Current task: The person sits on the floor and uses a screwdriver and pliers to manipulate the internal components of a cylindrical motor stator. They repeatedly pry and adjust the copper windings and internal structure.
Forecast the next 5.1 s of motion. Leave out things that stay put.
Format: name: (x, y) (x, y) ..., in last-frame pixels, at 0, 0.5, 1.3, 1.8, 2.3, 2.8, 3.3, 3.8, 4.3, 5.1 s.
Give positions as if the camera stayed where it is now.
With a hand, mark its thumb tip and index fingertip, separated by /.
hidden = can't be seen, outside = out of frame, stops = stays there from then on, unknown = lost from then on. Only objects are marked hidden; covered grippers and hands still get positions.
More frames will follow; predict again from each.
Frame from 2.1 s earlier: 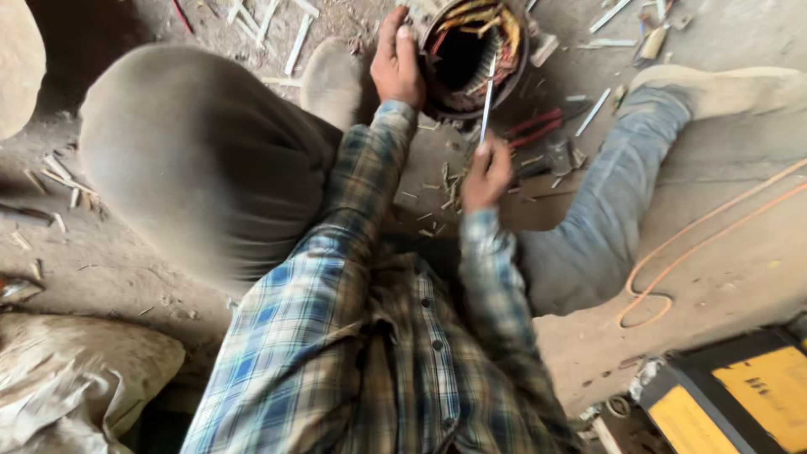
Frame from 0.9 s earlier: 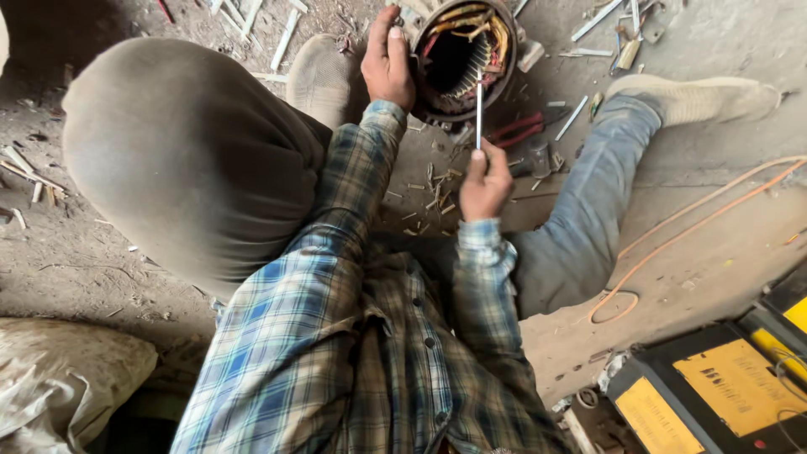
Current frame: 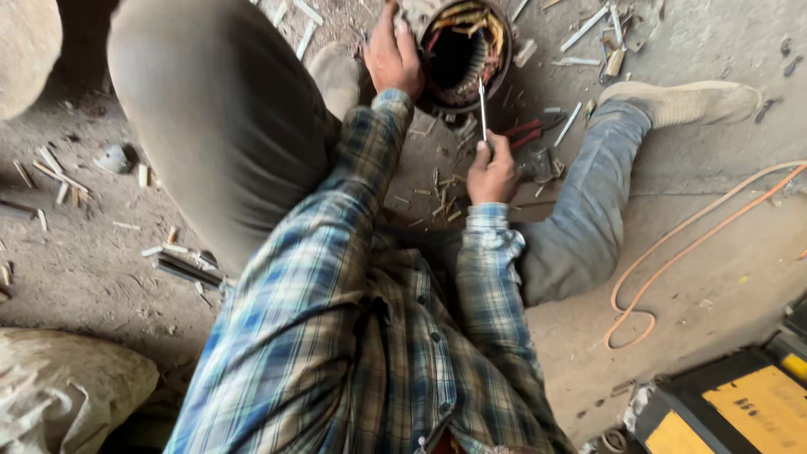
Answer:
cylindrical motor stator with copper windings: (458, 54) (458, 48) (458, 47) (471, 51) (483, 55) (484, 58) (483, 46) (497, 36) (479, 55) (476, 52)
green-handled screwdriver: (484, 126) (624, 160) (554, 162) (525, 144) (527, 130) (531, 142) (552, 87) (545, 67) (540, 94) (512, 131)
left hand: (403, 22)/(393, 1) (483, 69)/(487, 47) (474, 58)/(466, 41) (485, 67)/(485, 56) (511, 71)/(515, 60) (528, 85)/(522, 67) (507, 45)/(500, 60) (528, 64)/(516, 69) (495, 29)/(486, 16) (446, 77)/(429, 37)
right hand: (483, 138)/(487, 128) (615, 198)/(622, 184) (553, 189)/(563, 178) (529, 168)/(537, 152) (522, 167)/(533, 154) (529, 167)/(536, 152) (530, 87)/(538, 89) (501, 84)/(510, 85) (519, 96)/(526, 96) (506, 150)/(517, 143)

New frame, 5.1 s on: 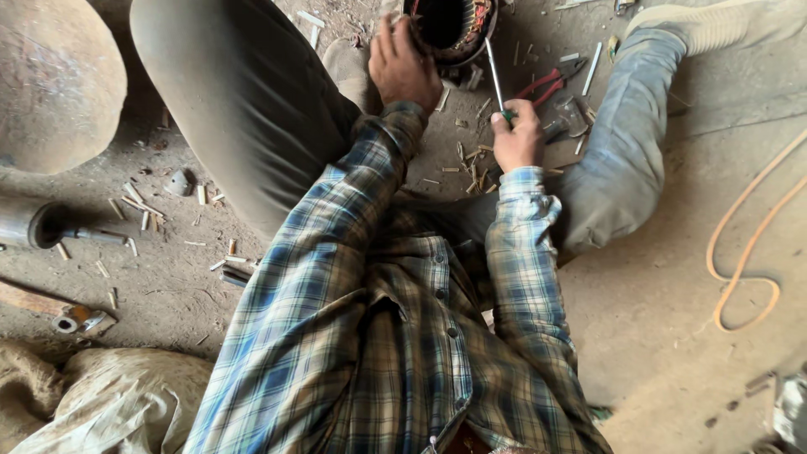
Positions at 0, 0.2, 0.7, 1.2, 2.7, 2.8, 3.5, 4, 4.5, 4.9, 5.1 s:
cylindrical motor stator with copper windings: (448, 23) (445, 28) (431, 26) (424, 14) outside outside outside outside outside (439, 5) (442, 10)
green-handled screwdriver: (499, 95) (494, 89) (491, 86) (473, 94) (497, 91) (489, 88) (476, 86) (473, 90) (491, 92) (494, 88) (499, 89)
left hand: (423, 55)/(398, 18) (412, 38)/(371, 17) (407, 26)/(377, 12) (396, 24)/(369, 9) (407, 13)/outside (407, 13)/outside (413, 11)/outside (412, 14)/outside (415, 14)/outside (439, 49)/(394, 31) (439, 49)/(395, 32)
right hand: (497, 115)/(507, 106) (497, 112)/(506, 103) (492, 102)/(499, 97) (470, 119)/(478, 108) (490, 117)/(494, 107) (484, 120)/(487, 110) (465, 113)/(477, 96) (453, 111)/(466, 108) (482, 125)/(487, 112) (492, 115)/(493, 102) (499, 113)/(502, 100)

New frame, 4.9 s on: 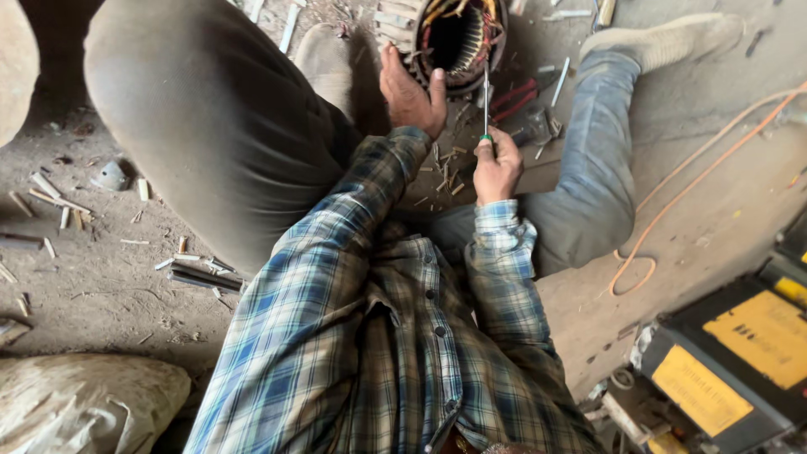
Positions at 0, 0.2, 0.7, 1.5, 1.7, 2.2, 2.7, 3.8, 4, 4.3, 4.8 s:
green-handled screwdriver: (487, 113) (492, 115) (482, 110) (476, 101) (478, 121) (479, 120) (483, 94) (516, 101) (515, 106) (618, 138) (603, 125)
left hand: (436, 70)/(388, 46) (437, 71)/(390, 48) (421, 29)/(399, 9) (413, 32)/(392, 7) (411, 36)/(392, 10) (413, 37)/(391, 9) (487, 136)/(509, 114) (505, 156)/(515, 142) (505, 159)/(522, 139) (474, 39)/(481, 1) (472, 18)/(466, 20)
right hand: (483, 140)/(485, 127) (491, 139)/(495, 127) (474, 140)/(482, 121) (468, 125)/(481, 105) (470, 144)/(479, 124) (471, 143)/(480, 126) (486, 136)/(495, 125) (517, 154)/(517, 136) (524, 152)/(512, 140) (601, 172)/(615, 163) (593, 152)/(600, 140)

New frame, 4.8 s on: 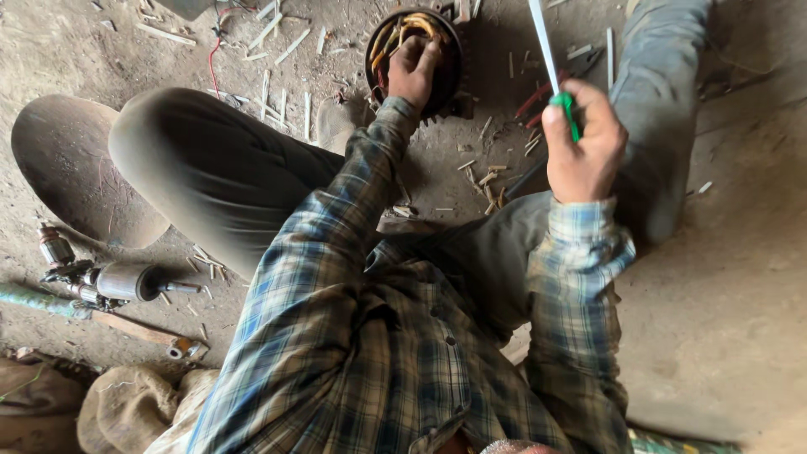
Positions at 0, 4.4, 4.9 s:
green-handled screwdriver: (554, 76) (493, 70) (502, 109)
right hand: (555, 108)/(562, 92) (504, 82)/(505, 68) (497, 134)/(507, 116)

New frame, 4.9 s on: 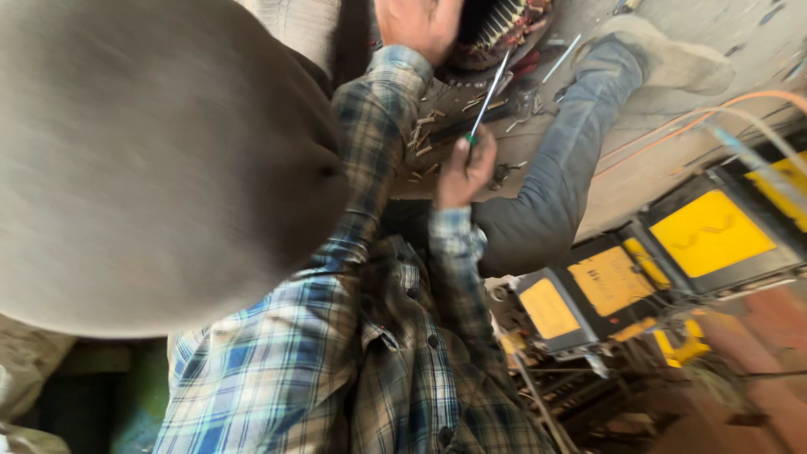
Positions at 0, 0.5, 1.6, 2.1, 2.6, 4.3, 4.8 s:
green-handled screwdriver: (482, 113) (457, 104) (469, 152) (456, 106) (455, 90) (460, 151) (463, 152)
right hand: (465, 137)/(481, 122) (437, 105)/(450, 102) (458, 171)/(456, 164) (446, 132)/(448, 121) (439, 99)/(449, 98) (449, 176)/(458, 163) (454, 175)/(465, 156)

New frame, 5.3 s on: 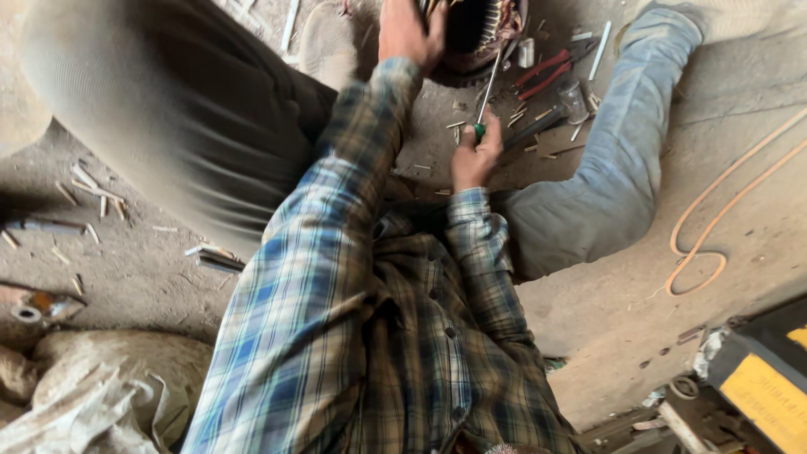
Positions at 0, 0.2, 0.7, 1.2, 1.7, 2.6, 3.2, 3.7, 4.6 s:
cylindrical motor stator with copper windings: hidden (482, 31) (481, 30) (490, 16) (478, 24) (485, 14) (484, 1) (459, 3) (468, 5)
green-handled screwdriver: (485, 103) (499, 100) (495, 93) (505, 86) (489, 85) (541, 34) (539, 14) (567, 58) (615, 133)
right hand: (468, 125)/(482, 106) (480, 120)/(498, 102) (482, 109)/(497, 104) (489, 98)/(503, 96) (483, 104)/(490, 100) (577, 45)/(581, 44) outside outside (773, 80)/(771, 66)

